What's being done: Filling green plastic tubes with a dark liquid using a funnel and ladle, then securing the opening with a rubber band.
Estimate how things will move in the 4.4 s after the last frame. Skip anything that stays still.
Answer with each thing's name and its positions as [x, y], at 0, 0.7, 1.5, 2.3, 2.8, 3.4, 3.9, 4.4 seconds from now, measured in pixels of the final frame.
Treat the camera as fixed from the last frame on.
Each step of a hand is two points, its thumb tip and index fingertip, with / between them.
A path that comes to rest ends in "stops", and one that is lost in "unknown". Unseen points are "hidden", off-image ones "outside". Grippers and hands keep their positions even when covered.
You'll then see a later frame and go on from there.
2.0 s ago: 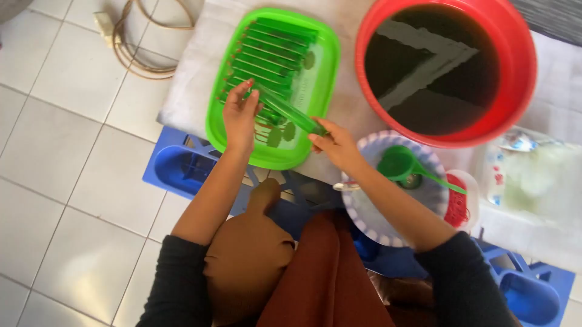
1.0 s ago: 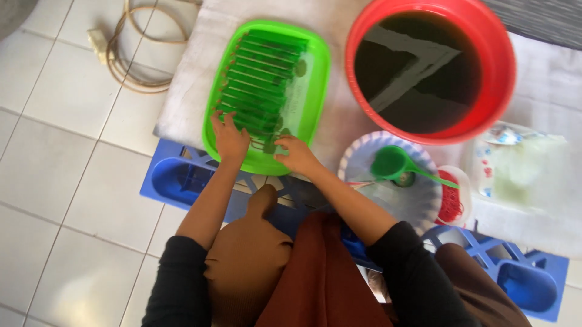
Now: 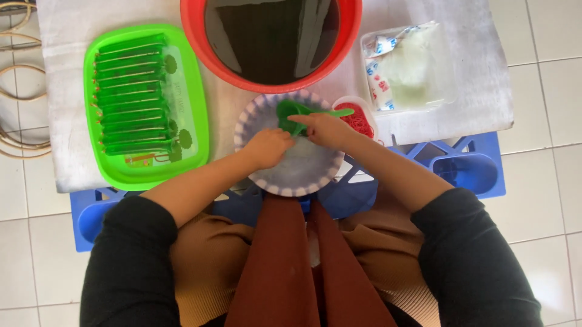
green plastic funnel: [292, 115] [297, 112] [286, 95] [260, 80] [268, 71] [272, 74] [270, 79] [263, 79]
clear plastic tube sleeve: hidden hidden [283, 134] [248, 109] [254, 102] [255, 105] [256, 109] [255, 116]
left hand: [282, 151]/[287, 148] [290, 169]/[291, 168] [271, 133]/[273, 131] [247, 103]/[243, 94] [257, 109]/[241, 90] [257, 110]/[243, 91] [259, 111]/[245, 92] [260, 108]/[247, 93]
right hand: [310, 136]/[292, 117] [308, 119]/[313, 115] [292, 123]/[302, 107] [268, 102]/[276, 90] [278, 89]/[286, 82] [285, 84]/[290, 80] [281, 91]/[285, 85] [271, 106]/[276, 97]

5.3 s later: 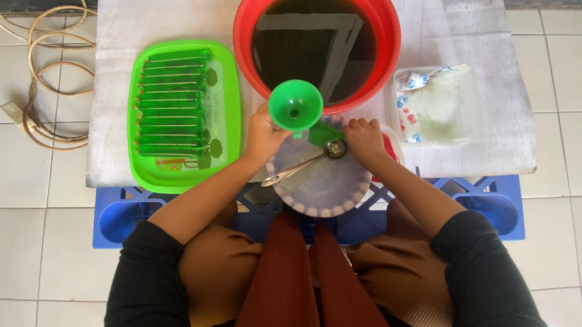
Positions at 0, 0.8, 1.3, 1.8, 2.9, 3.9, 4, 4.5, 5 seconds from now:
green plastic funnel: [296, 106] [288, 93] [300, 71] [298, 75] [297, 82] [296, 76] [297, 77] [296, 82] [296, 77]
green plastic ladle: [331, 135] [363, 72] [346, 66] [341, 72] [324, 47] [343, 68] [344, 61] [327, 47] [344, 45]
clear plastic tube sleeve: hidden [292, 128] [301, 106] [297, 108] [297, 117] stops
left hand: [300, 119]/[292, 114] [288, 111]/[286, 112] [306, 95]/[302, 88] [301, 97]/[301, 89] stops
right hand: [353, 134]/[349, 131] [380, 74]/[379, 73] [359, 69]/[363, 68] [357, 73]/[356, 76] [342, 51]/[340, 48] [360, 73]/[363, 73] [362, 67]/[366, 68] [349, 49]/[352, 50] [365, 53]/[368, 53]

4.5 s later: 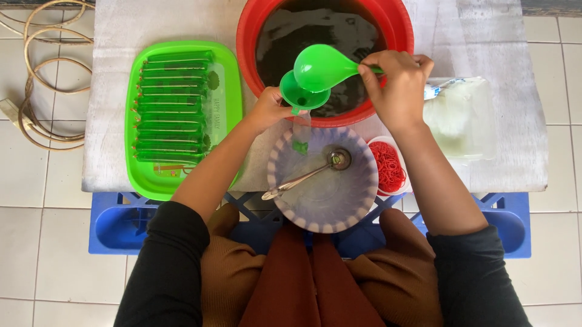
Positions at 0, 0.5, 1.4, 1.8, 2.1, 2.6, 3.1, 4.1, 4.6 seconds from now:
green plastic funnel: [303, 94] [303, 88] [303, 89] [303, 89] [303, 93] [303, 90] [300, 86] [307, 93] [325, 91]
green plastic ladle: [340, 68] [357, 62] [357, 76] [347, 67] [337, 69] [358, 62] [344, 99] [340, 69] [366, 50]
clear plastic tube sleeve: [301, 134] [301, 133] [300, 131] [301, 132] [301, 132] [301, 133] [300, 129] [305, 131] [313, 131]
left hand: [307, 113]/[308, 103] [306, 113]/[307, 102] [305, 114]/[306, 101] [307, 113]/[307, 101] [306, 113]/[308, 101] [306, 113]/[307, 102] [305, 111]/[305, 98] [309, 108]/[311, 98] [326, 114]/[323, 98]
right hand: [362, 65]/[365, 65] [378, 66]/[381, 67] [375, 77]/[382, 79] [372, 67]/[377, 71] [359, 66]/[364, 70] [381, 66]/[382, 66] [365, 96]/[367, 95] [364, 61]/[370, 66] [396, 50]/[395, 53]

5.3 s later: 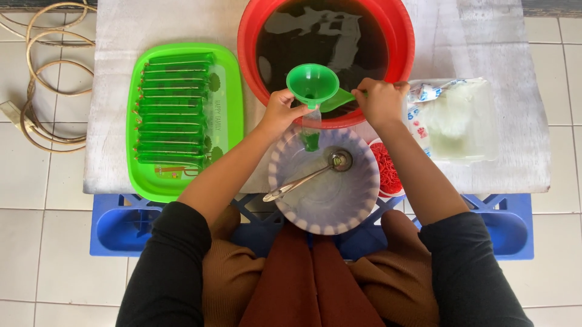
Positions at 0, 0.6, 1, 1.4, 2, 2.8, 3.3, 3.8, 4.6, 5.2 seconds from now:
green plastic funnel: [312, 84] [310, 85] [309, 86] [311, 88] [310, 88] [308, 86] [310, 87] [306, 95] [305, 87] [307, 87]
green plastic ladle: [345, 97] [345, 97] [356, 70] [352, 59] [351, 58] [350, 93] [357, 55] [340, 72] [344, 99] [358, 58]
right hand: [359, 92]/[362, 92] [361, 92]/[365, 91] [375, 68]/[381, 72] [378, 57]/[382, 61] [378, 55]/[380, 58] [367, 89]/[371, 90] [381, 52]/[385, 59] [362, 60]/[366, 64] [364, 94]/[366, 95] [381, 57]/[383, 63]

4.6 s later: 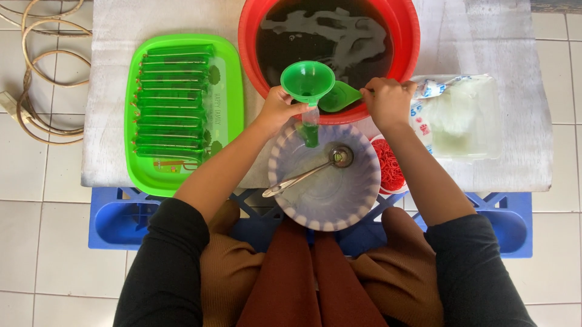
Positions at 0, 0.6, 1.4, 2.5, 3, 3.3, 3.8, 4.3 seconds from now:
green plastic funnel: [307, 82] [310, 82] [309, 83] [308, 84] [311, 92] [320, 94] [317, 88] [315, 88]
green plastic ladle: [346, 94] [363, 52] [362, 47] [362, 54] [348, 65] [350, 69] [364, 78] [358, 81]
left hand: [316, 109]/[312, 94] [316, 108]/[313, 91] [315, 109]/[313, 93] [315, 110]/[313, 93] [319, 112]/[317, 96] [326, 114]/[319, 102] stops
right hand: [367, 90]/[370, 90] [387, 51]/[388, 58] [388, 48]/[389, 51] [386, 52]/[388, 58] [370, 56]/[375, 61] [375, 59]/[378, 62] [381, 75]/[383, 75] [376, 80]/[381, 80]

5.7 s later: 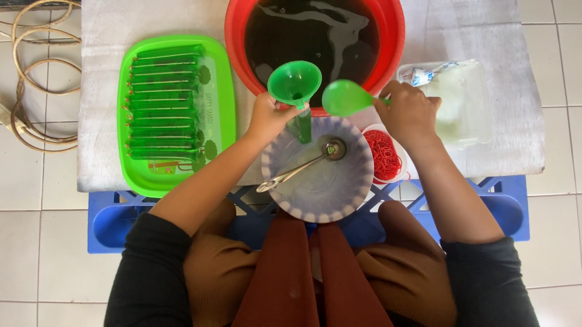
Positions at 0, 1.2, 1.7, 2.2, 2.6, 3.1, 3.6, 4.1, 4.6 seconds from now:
green plastic funnel: [295, 84] [308, 90] [302, 87] [300, 89] [306, 94] [331, 147] [322, 143] stops
green plastic ladle: [359, 99] [355, 55] [366, 81] [335, 143] [342, 140] stops
clear plastic tube sleeve: [304, 126] [306, 129] [305, 128] [306, 129] [307, 131] [309, 125] [313, 126] [312, 113] [310, 106]
left hand: [308, 105]/[303, 95] [314, 114]/[310, 101] [307, 110]/[302, 99] [307, 109]/[300, 102] [310, 111]/[304, 104] [312, 111]/[313, 101] [319, 117]/[318, 109] [293, 103]/[313, 98] [296, 82]/[308, 85]
right hand: [379, 102]/[386, 99] [374, 57]/[387, 57] [386, 86]/[390, 82] [348, 139]/[349, 127] [329, 112]/[325, 103] [347, 151]/[341, 147] [318, 118]/[317, 115] [316, 103]/[318, 99] [318, 84]/[318, 82]

